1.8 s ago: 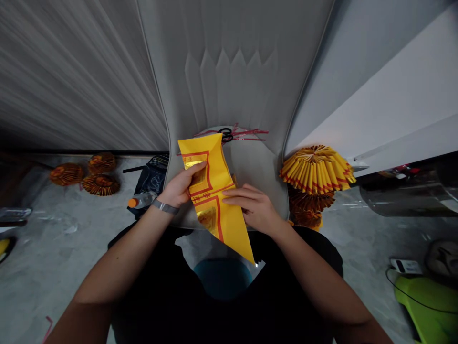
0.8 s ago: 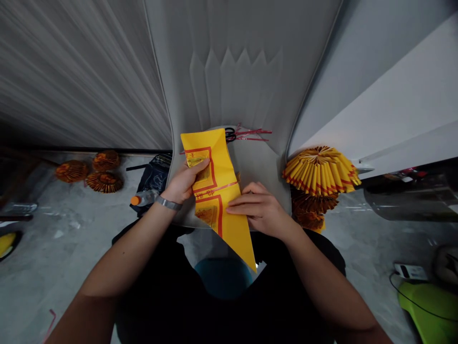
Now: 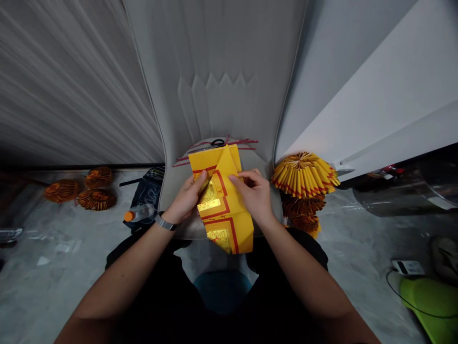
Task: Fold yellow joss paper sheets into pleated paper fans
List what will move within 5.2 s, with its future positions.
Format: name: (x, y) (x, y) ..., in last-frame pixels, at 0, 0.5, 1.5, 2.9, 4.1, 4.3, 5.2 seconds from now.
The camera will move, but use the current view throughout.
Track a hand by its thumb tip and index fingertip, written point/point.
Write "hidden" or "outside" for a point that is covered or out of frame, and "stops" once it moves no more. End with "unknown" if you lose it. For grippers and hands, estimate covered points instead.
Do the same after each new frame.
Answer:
yellow joss paper bundle with red and gold print: (223, 205) (220, 205) (224, 211) (224, 210) (216, 189) (214, 188) (223, 183)
left hand: (211, 170)/(215, 170) (215, 176)/(215, 174) (217, 180)/(221, 183) (222, 185)/(223, 182) (212, 165)/(209, 161) (210, 164)/(206, 160) (217, 181)/(220, 177)
right hand: (230, 176)/(234, 178) (231, 176)/(240, 176) (234, 172)/(237, 185) (234, 170)/(235, 184) (224, 196)/(224, 194) (223, 196)/(225, 195) (220, 180)/(223, 176)

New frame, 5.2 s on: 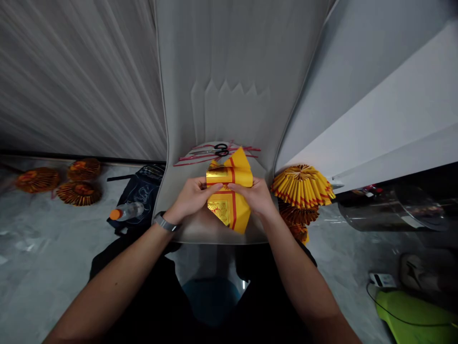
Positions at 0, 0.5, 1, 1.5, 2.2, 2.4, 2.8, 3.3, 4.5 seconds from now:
yellow joss paper bundle with red and gold print: (230, 186) (235, 191) (234, 190) (233, 176) (214, 190) (212, 192) (207, 193) stops
left hand: (226, 184)/(226, 180) (231, 183)/(230, 186) (224, 182)/(225, 183) (217, 188)/(218, 185) (210, 198)/(210, 198) (207, 199)/(210, 197) (200, 202)/(211, 194) (198, 200)/(206, 193) (188, 205)/(186, 197)
right hand: (228, 183)/(229, 179) (241, 185)/(235, 184) (248, 186)/(241, 187) (267, 167)/(269, 186) (219, 201)/(225, 190) (222, 203)/(227, 201) (196, 234)/(193, 213) (220, 195)/(216, 179) (225, 179)/(233, 169)

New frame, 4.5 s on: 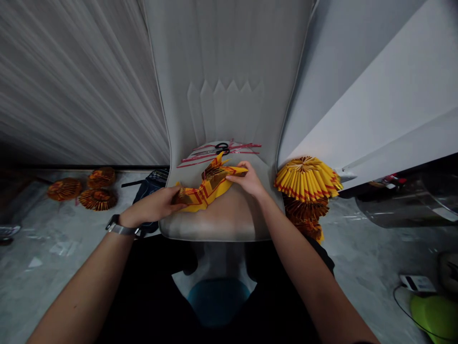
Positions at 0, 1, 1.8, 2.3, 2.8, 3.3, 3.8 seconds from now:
yellow joss paper bundle with red and gold print: (208, 189) (220, 189) (216, 201) (205, 208) stops
left hand: (189, 203)/(189, 196) (206, 192)/(204, 179) (231, 178)/(221, 186) (224, 191)/(213, 196) (210, 198)/(212, 195) (205, 190)/(218, 169) (206, 196)/(219, 177)
right hand: (226, 177)/(234, 167) (238, 190)/(236, 187) (253, 185)/(263, 165) (237, 196)/(237, 183) (233, 199)/(235, 185) (236, 198)/(232, 199) (240, 200)/(236, 194)

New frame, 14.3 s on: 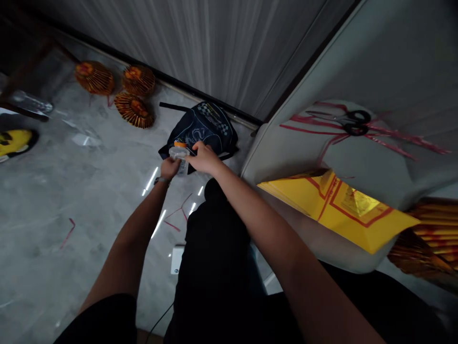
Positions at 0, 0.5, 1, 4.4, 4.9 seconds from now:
clear plastic bottle: (177, 155) (162, 275) hidden hidden hidden
left hand: (179, 159)/(179, 162) (174, 261)/(160, 252) unknown

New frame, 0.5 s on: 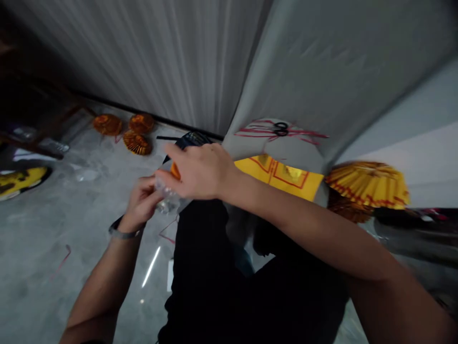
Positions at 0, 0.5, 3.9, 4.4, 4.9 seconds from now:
clear plastic bottle: (168, 191) (277, 281) hidden (350, 343) (290, 306)
orange bottle cap: (175, 171) (315, 284) hidden outside outside
left hand: (173, 191)/(165, 197) (276, 280)/(254, 270) unknown
right hand: (160, 172)/(167, 157) (307, 333)/(281, 307) unknown

